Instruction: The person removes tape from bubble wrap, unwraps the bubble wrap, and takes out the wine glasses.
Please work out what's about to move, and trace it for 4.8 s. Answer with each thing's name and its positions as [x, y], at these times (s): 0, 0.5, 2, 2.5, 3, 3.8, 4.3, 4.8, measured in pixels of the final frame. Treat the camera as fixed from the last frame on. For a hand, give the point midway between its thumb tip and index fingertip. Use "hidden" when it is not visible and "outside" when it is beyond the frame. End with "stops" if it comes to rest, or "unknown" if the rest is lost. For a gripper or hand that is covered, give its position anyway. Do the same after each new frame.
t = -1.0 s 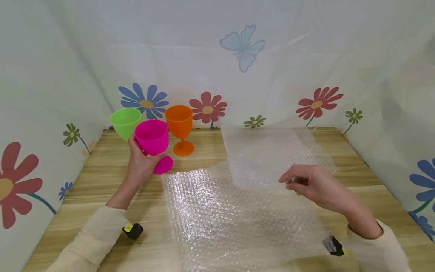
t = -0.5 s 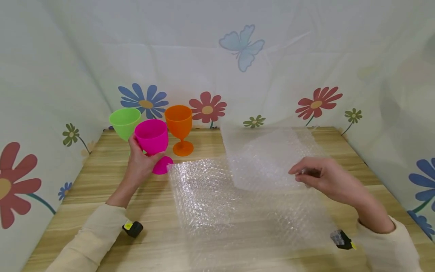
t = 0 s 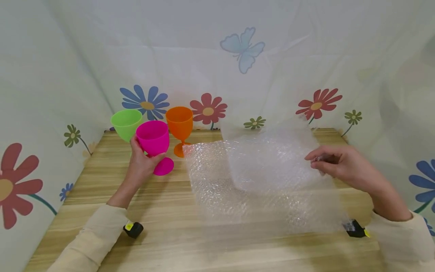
clear bubble wrap sheet: [262, 184] [271, 165] [286, 146] [284, 146] [279, 150] [277, 155] stops
right hand: [303, 163] [314, 146] [318, 128] [312, 126] [304, 129] [296, 137] [292, 140] [290, 142]

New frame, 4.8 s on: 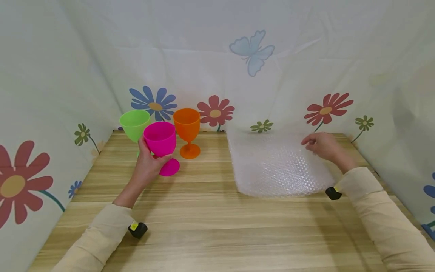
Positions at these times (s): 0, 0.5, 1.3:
right hand: [298, 146] [301, 138] [308, 139]

